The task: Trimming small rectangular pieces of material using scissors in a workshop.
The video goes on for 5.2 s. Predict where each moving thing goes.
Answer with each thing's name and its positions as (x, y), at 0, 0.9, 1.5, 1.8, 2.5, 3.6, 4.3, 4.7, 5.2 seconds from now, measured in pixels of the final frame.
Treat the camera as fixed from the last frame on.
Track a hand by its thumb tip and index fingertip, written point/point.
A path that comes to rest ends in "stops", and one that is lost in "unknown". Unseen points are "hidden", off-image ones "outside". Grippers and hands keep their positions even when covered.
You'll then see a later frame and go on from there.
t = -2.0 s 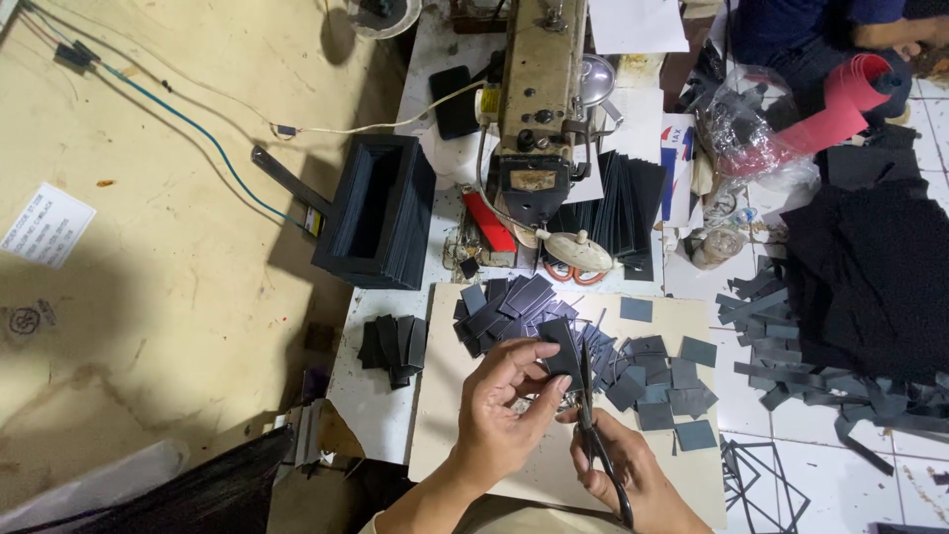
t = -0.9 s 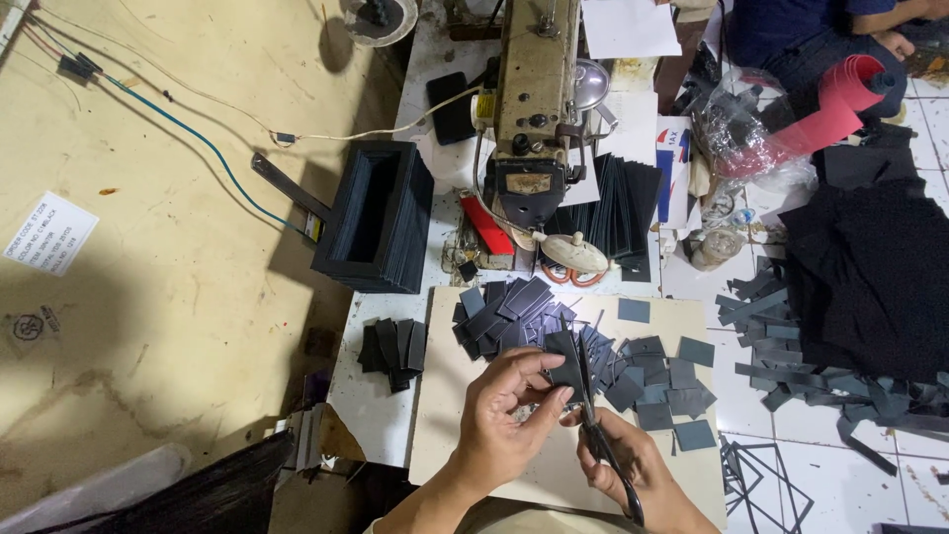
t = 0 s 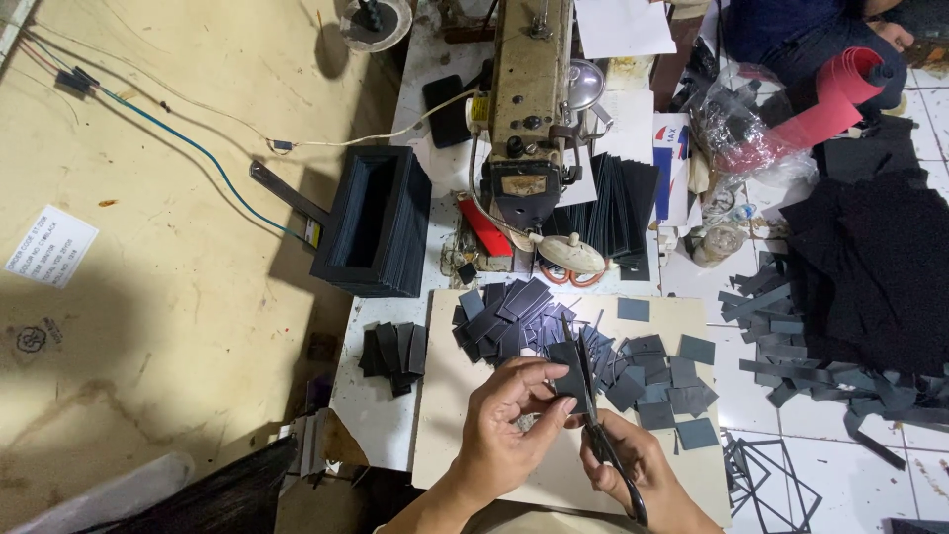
black-handled scissors: (592, 417) (597, 419) (606, 406) (608, 407) (612, 405) (585, 410) (590, 410) stops
small dark rectangular piece: (568, 374) (580, 388) (555, 382) (485, 356) hidden hidden hidden hidden hidden
small dark rectangular piece: hidden hidden hidden hidden hidden (551, 327) (557, 332) (555, 333) (565, 347)
left hand: (571, 411)/(565, 373) (577, 421)/(576, 385) (554, 416)/(537, 372) (490, 391)/(467, 354) (479, 328)/(472, 311) (554, 355)/(548, 330) (563, 363)/(555, 334) (563, 363)/(552, 334) (572, 379)/(564, 348)
right hand: (587, 469)/(566, 428) (588, 464)/(581, 450) (592, 452)/(584, 421) (597, 448)/(589, 423) (599, 443)/(594, 417) (582, 462)/(557, 416) (582, 458)/(564, 416) (579, 458)/(569, 428) (587, 456)/(569, 417)

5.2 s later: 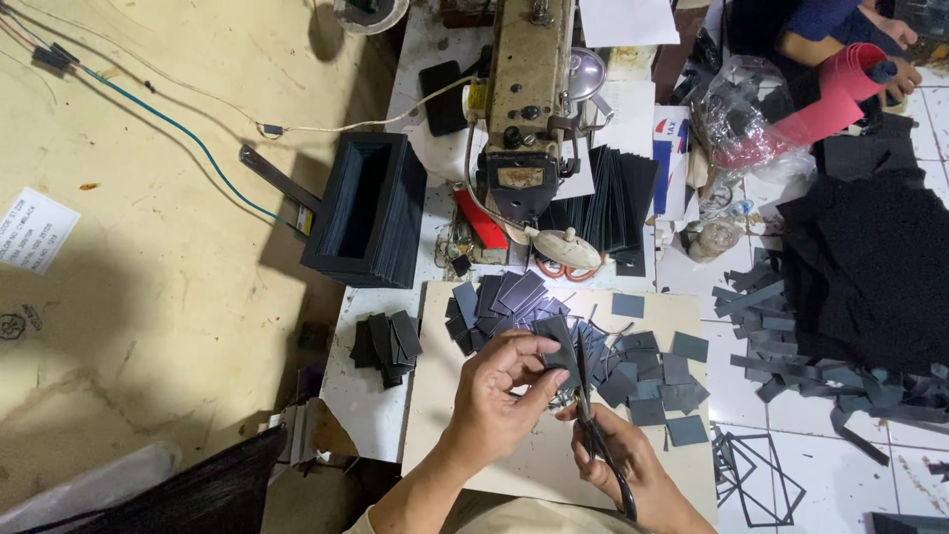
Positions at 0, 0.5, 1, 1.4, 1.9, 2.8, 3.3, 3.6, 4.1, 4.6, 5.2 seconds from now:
black-handled scissors: (586, 412) (587, 415) (589, 416) (587, 416) (592, 420) (608, 408) (632, 370) (592, 409) (570, 420) (569, 420) (576, 425)
small dark rectangular piece: (556, 349) (559, 352) (563, 362) (563, 366) (568, 377) (561, 386) (564, 379) (533, 349) (533, 339) (534, 343) (541, 346)
left hand: (563, 382)/(555, 349) (565, 384)/(557, 354) (566, 396)/(561, 363) (565, 398)/(560, 365) (569, 409)/(566, 377) (559, 412)/(561, 385) (562, 399)/(517, 335) (533, 371)/(530, 348) (536, 375)/(526, 336) (538, 376)/(528, 339) (546, 380)/(534, 343)
right hand: (576, 459)/(559, 417) (573, 462)/(565, 435) (579, 467)/(563, 427) (576, 470)/(565, 437) (580, 464)/(567, 438) (589, 458)/(582, 423) (589, 406)/(602, 376) (582, 459)/(566, 417) (563, 479)/(540, 427) (565, 471)/(546, 428) (565, 471)/(556, 451)

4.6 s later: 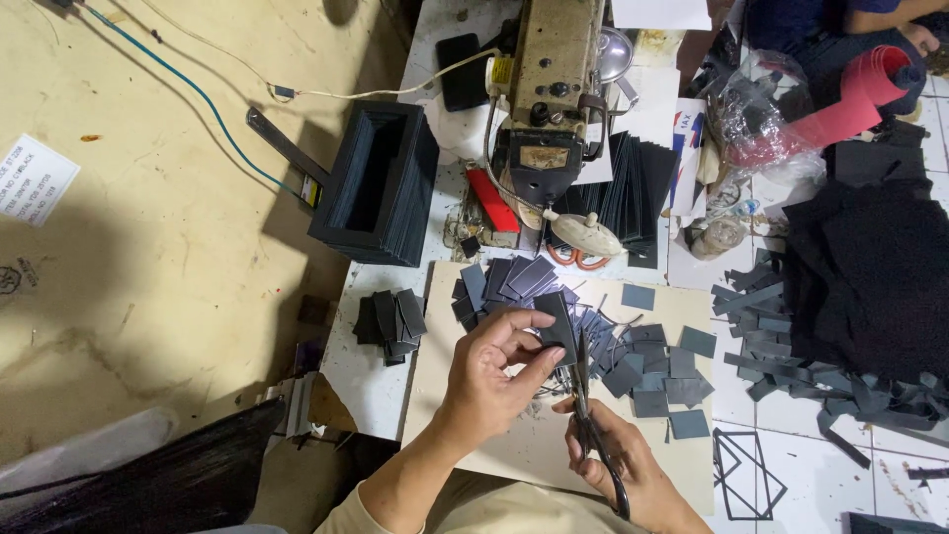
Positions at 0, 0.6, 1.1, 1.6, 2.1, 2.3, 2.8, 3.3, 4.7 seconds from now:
black-handled scissors: (581, 406) (586, 412) (591, 408) (593, 410) (597, 410) (597, 410) (598, 408) (601, 412) (611, 396)
small dark rectangular piece: (556, 326) (562, 329) (571, 339) (574, 344) (580, 355) (581, 357) (585, 367) (590, 377) (410, 315)
left hand: (557, 360)/(551, 322) (565, 364)/(556, 326) (574, 376)/(567, 337) (576, 380)/(569, 340) (580, 390)/(578, 352) (581, 393)/(579, 355) (584, 402)/(582, 362) (586, 411)/(586, 373) (376, 321)/(363, 302)
right hand: (577, 456)/(554, 413) (574, 457)/(563, 437) (581, 455)/(565, 421) (579, 461)/(570, 434) (589, 458)/(568, 428) (587, 459)/(573, 433) (592, 458)/(571, 425) (592, 464)/(574, 420) (601, 436)/(593, 409)

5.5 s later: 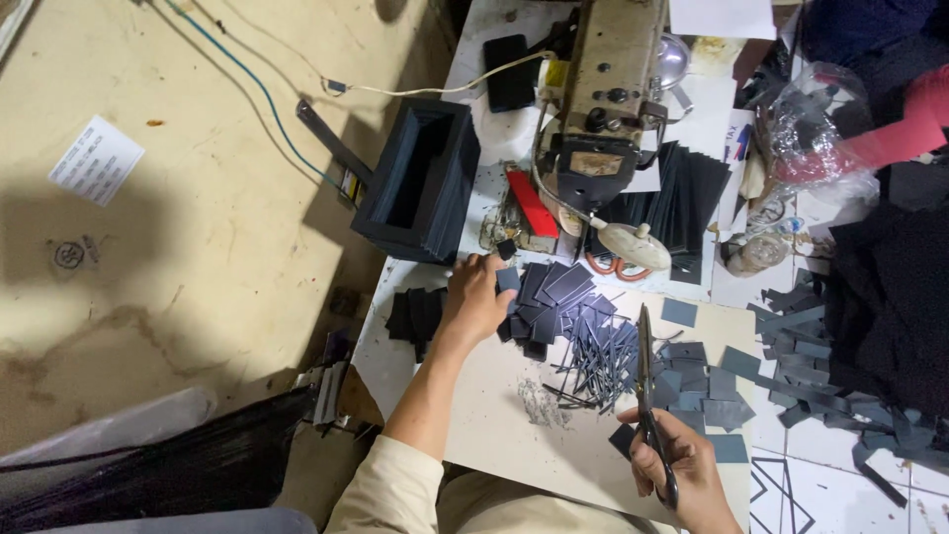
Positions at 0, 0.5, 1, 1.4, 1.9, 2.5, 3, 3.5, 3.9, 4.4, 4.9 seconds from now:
black-handled scissors: (645, 402) (663, 399) (662, 382) (633, 419) (606, 422) (606, 421) (605, 428) (613, 426) stops
small blue-grey rectangular piece: (507, 280) (506, 290) (622, 399) (579, 339) (592, 340) (591, 345) (589, 346) (599, 361) (604, 360) (608, 372) (611, 376)
left hand: (508, 293)/(497, 270) (503, 296)/(502, 278) (614, 437)/(621, 383) (577, 364)/(574, 322) (591, 376)/(584, 320) (591, 380)/(584, 325) (591, 381)/(579, 329) (602, 397)/(593, 342) (605, 397)/(598, 344) (605, 406)/(603, 354) (609, 410)/(606, 359)
right hand: (629, 444)/(623, 419) (644, 436)/(636, 411) (623, 416)/(637, 377) (625, 469)/(602, 415) (597, 479)/(573, 421) (596, 476)/(574, 420) (595, 475)/(578, 433) (598, 488)/(584, 431) (602, 473)/(588, 432) (601, 483)/(590, 435) (604, 474)/(592, 437)

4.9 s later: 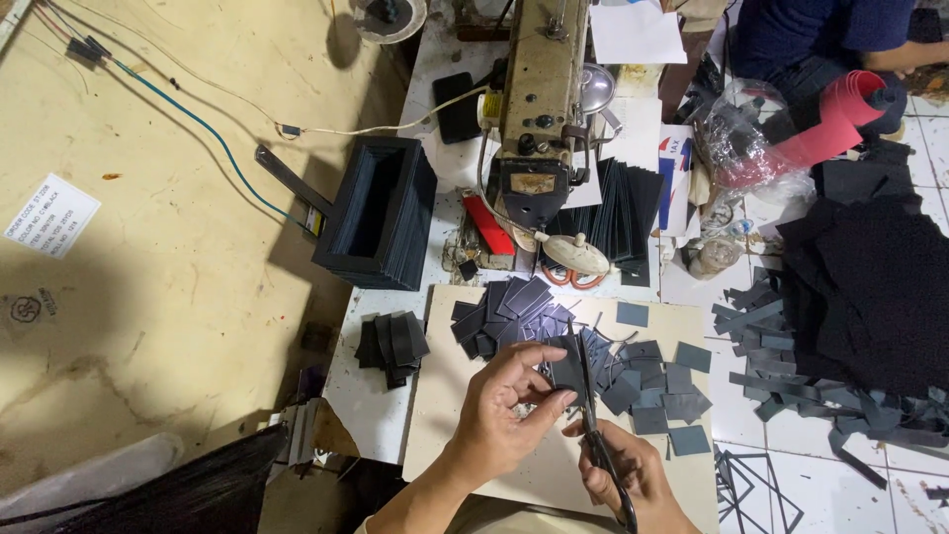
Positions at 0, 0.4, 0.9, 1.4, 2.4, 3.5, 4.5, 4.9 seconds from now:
black-handled scissors: (590, 424) (593, 422) (594, 424) (616, 385) (570, 421) (576, 424) (582, 426) (585, 423)
small blue-grey rectangular piece: (566, 369) (574, 379) (573, 380) (561, 418) (534, 343) (538, 343) (552, 356) (561, 369)
left hand: (569, 403)/(561, 353) (574, 413)/(568, 364) (574, 415)/(565, 365) (557, 423)/(565, 371) (540, 378)/(529, 342) (545, 377)/(534, 344) (558, 393)/(547, 357) (562, 403)/(555, 369)
right hand: (578, 470)/(567, 437) (581, 473)/(568, 428) (579, 469)/(572, 440) (583, 429)/(589, 390) (565, 476)/(545, 428) (567, 470)/(554, 440) (571, 473)/(563, 448) (581, 480)/(559, 435)

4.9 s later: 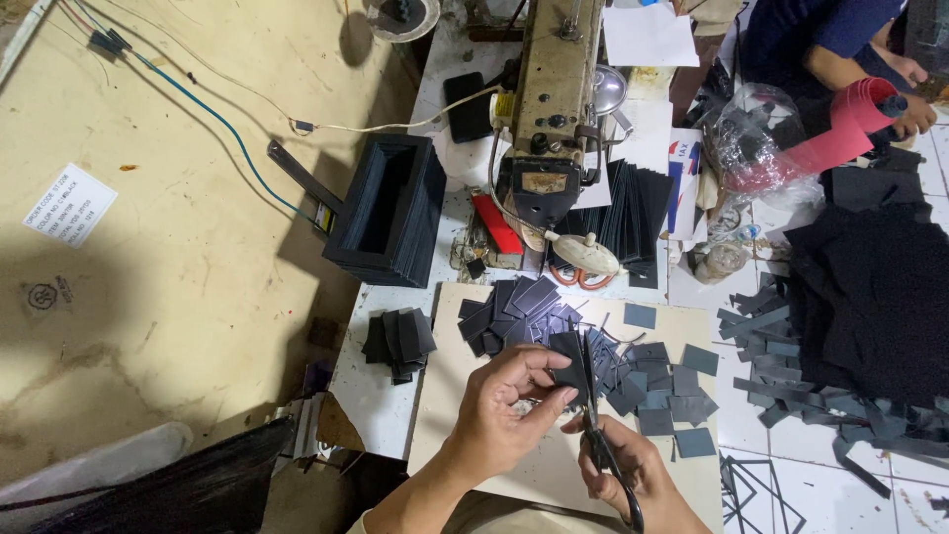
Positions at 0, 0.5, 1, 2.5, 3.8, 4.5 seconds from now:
black-handled scissors: (592, 420) (591, 420) (597, 423) (616, 410) (584, 417) (588, 418)
left hand: (570, 399)/(564, 365) (568, 403)/(565, 366) (574, 407)/(570, 370) (455, 348)/(443, 316) (553, 365)/(552, 338) (565, 372)/(562, 343)
right hand: (587, 477)/(564, 432) (586, 468)/(568, 428) (583, 472)/(574, 444) (600, 454)/(596, 425) (580, 467)/(555, 421) (578, 463)/(561, 419)

